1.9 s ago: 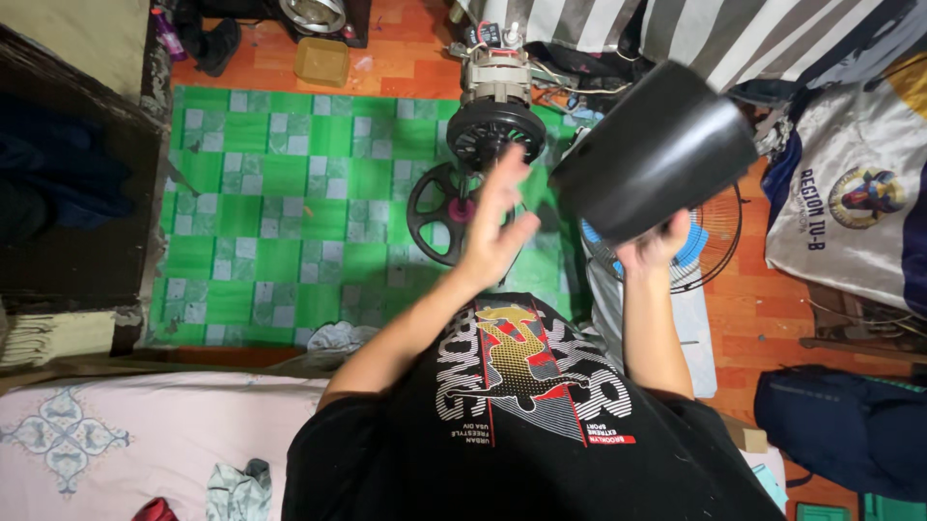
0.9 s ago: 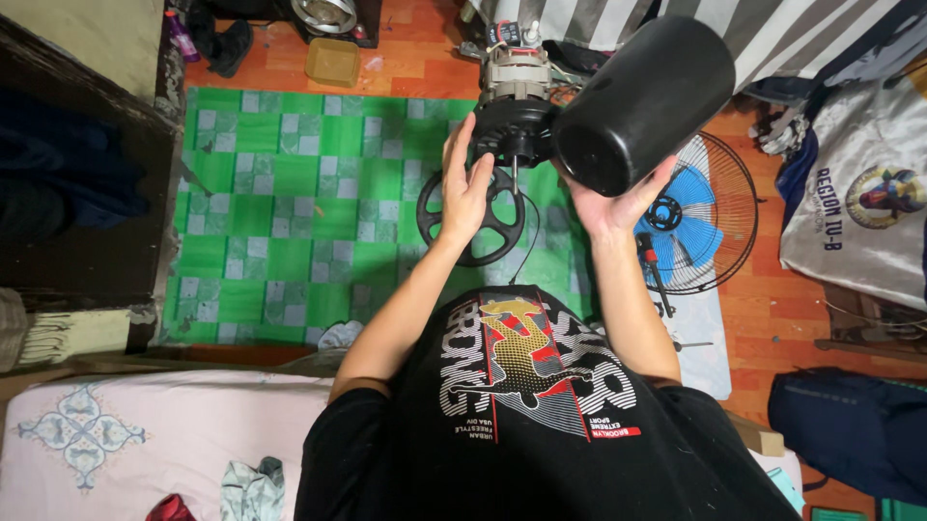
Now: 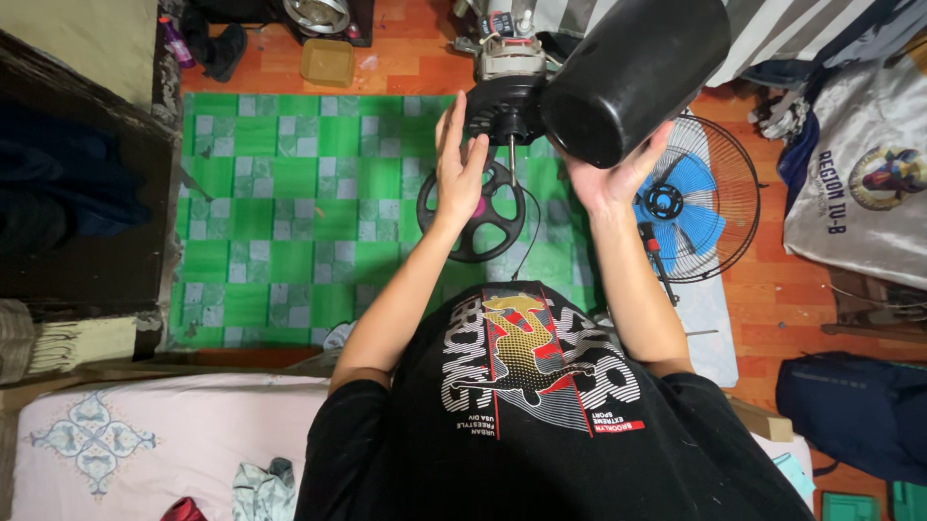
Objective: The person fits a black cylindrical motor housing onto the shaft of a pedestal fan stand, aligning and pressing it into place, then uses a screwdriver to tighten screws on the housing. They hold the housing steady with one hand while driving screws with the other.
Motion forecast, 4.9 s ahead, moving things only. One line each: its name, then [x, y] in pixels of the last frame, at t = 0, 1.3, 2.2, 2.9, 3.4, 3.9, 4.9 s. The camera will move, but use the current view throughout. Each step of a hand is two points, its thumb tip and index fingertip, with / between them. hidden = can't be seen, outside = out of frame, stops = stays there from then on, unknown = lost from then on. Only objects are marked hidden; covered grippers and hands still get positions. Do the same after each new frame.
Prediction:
black cylindrical motor housing: [634, 75] [650, 79] [642, 76] [682, 74] [627, 145] [552, 171] [523, 159]
round black vented motor cover: [507, 110] [516, 111] [514, 107] [515, 88] stops
left hand: [483, 139]/[460, 95] [492, 124]/[472, 85] [488, 120]/[463, 87] [490, 125]/[445, 90] [538, 185]/[514, 111] [540, 248]/[473, 127] [428, 182]/[499, 175]
right hand: [675, 130]/[612, 80] [688, 137]/[623, 86] [680, 130]/[629, 89] [717, 134]/[663, 84] [696, 183]/[642, 134] [608, 210]/[582, 161] [542, 224]/[625, 170]

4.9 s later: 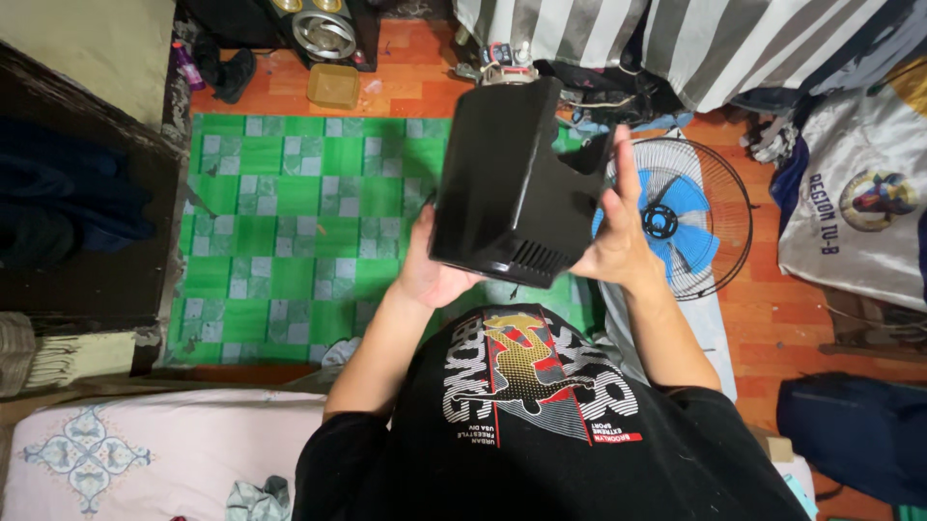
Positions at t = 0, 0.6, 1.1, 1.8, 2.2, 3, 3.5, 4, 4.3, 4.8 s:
black cylindrical motor housing: [514, 185] [537, 175] [593, 182] [588, 96] [582, 5] outside outside outside outside outside
left hand: [423, 206]/[493, 201] [468, 202]/[446, 146] [521, 248]/[516, 130] [539, 220]/[506, 36] [561, 56]/outside outside outside outside outside outside
right hand: [533, 247]/[609, 195] [536, 229]/[642, 169] [698, 140]/[641, 99] [676, 109]/[650, 16] outside outside outside outside outside outside

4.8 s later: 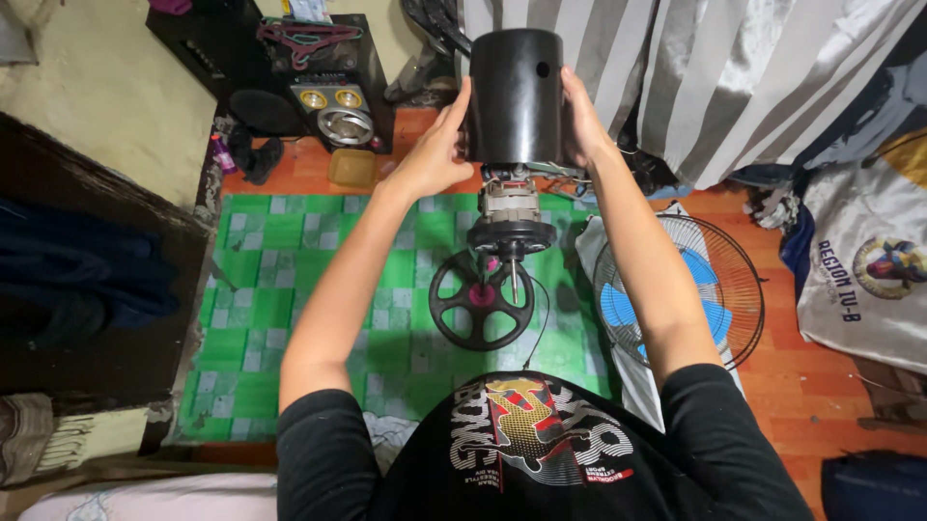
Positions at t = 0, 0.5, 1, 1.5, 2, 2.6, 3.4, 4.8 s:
black cylindrical motor housing: [516, 97] [516, 89] [515, 99] [517, 103] [517, 108] [513, 101] [507, 72] [503, 91]
round black vented motor cover: [511, 237] [511, 237] [511, 237] [511, 237] [511, 237] [525, 172] [518, 151] [507, 166]
left hand: [465, 169]/[465, 76] [469, 159]/[470, 70] [470, 169]/[466, 83] [478, 170]/[470, 89] [474, 167]/[469, 87] [483, 159]/[458, 119] [512, 173]/[467, 104] [496, 185]/[459, 109]
right hand: [568, 65]/[527, 73] [564, 57]/[529, 67] [558, 67]/[526, 79] [557, 70]/[541, 62] [556, 72]/[541, 67] [556, 72]/[535, 69] [563, 96]/[539, 84] [537, 45]/[523, 39]

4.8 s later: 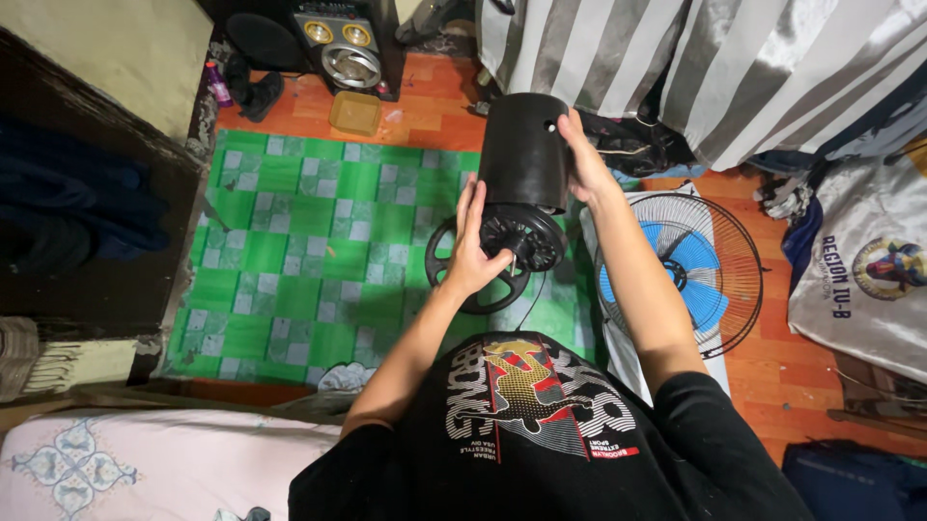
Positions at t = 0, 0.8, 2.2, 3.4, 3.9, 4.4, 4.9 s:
black cylindrical motor housing: [524, 152] [532, 143] [534, 150] [547, 149] stops
round black vented motor cover: [520, 237] [523, 230] [509, 253] [510, 265] [503, 251] [497, 252] [495, 240]
left hand: [507, 248]/[481, 182] [506, 250]/[495, 178] [494, 261]/[496, 210] [496, 269]/[507, 222] [488, 255]/[499, 208] [482, 257]/[488, 210] [476, 248]/[484, 195]
right hand: [562, 119]/[550, 102] [580, 116]/[554, 113] [572, 136]/[577, 101] [584, 199]/[571, 102] [576, 190]/[568, 95] [579, 187]/[572, 91] [569, 178]/[570, 79]

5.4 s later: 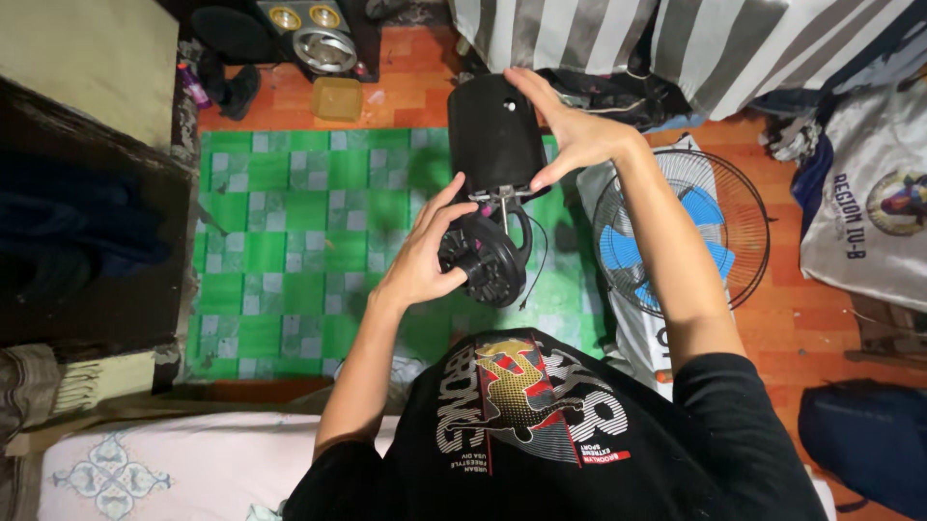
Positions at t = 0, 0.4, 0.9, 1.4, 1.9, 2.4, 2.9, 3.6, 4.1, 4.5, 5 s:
black cylindrical motor housing: [495, 136] [490, 138] [487, 135] [493, 132] [493, 134] [493, 125] [497, 122] [492, 114] [488, 113] [491, 113] [495, 127]
round black vented motor cover: [482, 260] [475, 264] [513, 307] [515, 290] [516, 290] [519, 284] stops
left hand: [461, 267]/[473, 207] [455, 273]/[465, 214] [492, 311]/[504, 257] [497, 299]/[507, 242] [499, 300]/[510, 241] [503, 293]/[513, 236] stops
right hand: [536, 193]/[509, 70] [529, 198]/[502, 78] [526, 197]/[493, 74] [531, 203]/[499, 87] [536, 200]/[496, 91] [538, 192]/[512, 65] [542, 190]/[516, 62] [529, 177]/[505, 39] [531, 174]/[481, 39] [535, 179]/[472, 50] [535, 192]/[490, 66]

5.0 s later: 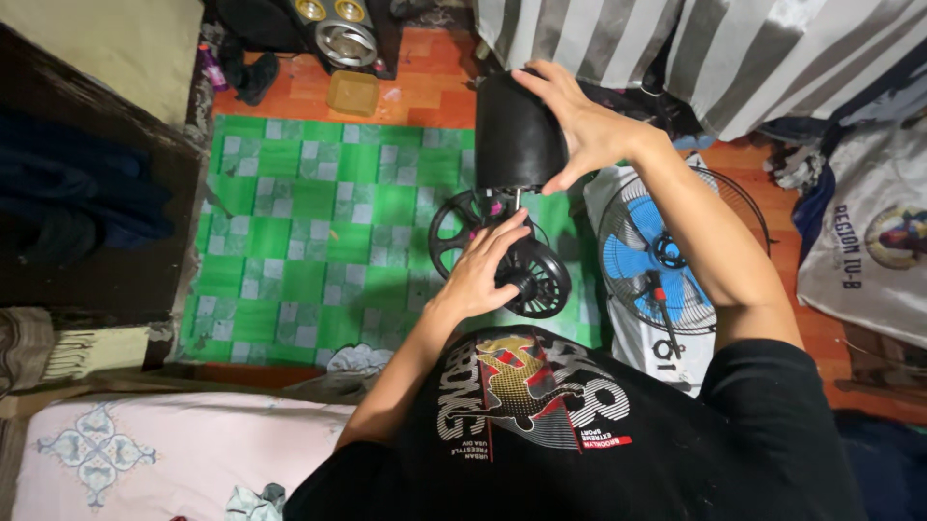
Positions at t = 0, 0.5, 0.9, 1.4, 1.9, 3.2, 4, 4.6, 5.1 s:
black cylindrical motor housing: [520, 132] [521, 132] [519, 129] [516, 125] [518, 120] [513, 115] [502, 116] [503, 120] [505, 123]
round black vented motor cover: [532, 279] [527, 282] [534, 281] [532, 284] [518, 259] [578, 192] [563, 198] [550, 204] [554, 220]
left hand: [512, 288]/[526, 231] [507, 293]/[523, 235] [514, 291]/[530, 233] [511, 289]/[530, 232] [496, 265]/[499, 199] [477, 104]/[475, 103] [485, 129]/[470, 101] stops
right hand: [554, 196]/[520, 73] [552, 195]/[531, 67] [552, 194]/[524, 64] [557, 188]/[527, 57] [560, 163]/[548, 47] [570, 109]/[537, 117] [556, 115]/[532, 126] [553, 125]/[528, 132] [557, 138]/[545, 162]

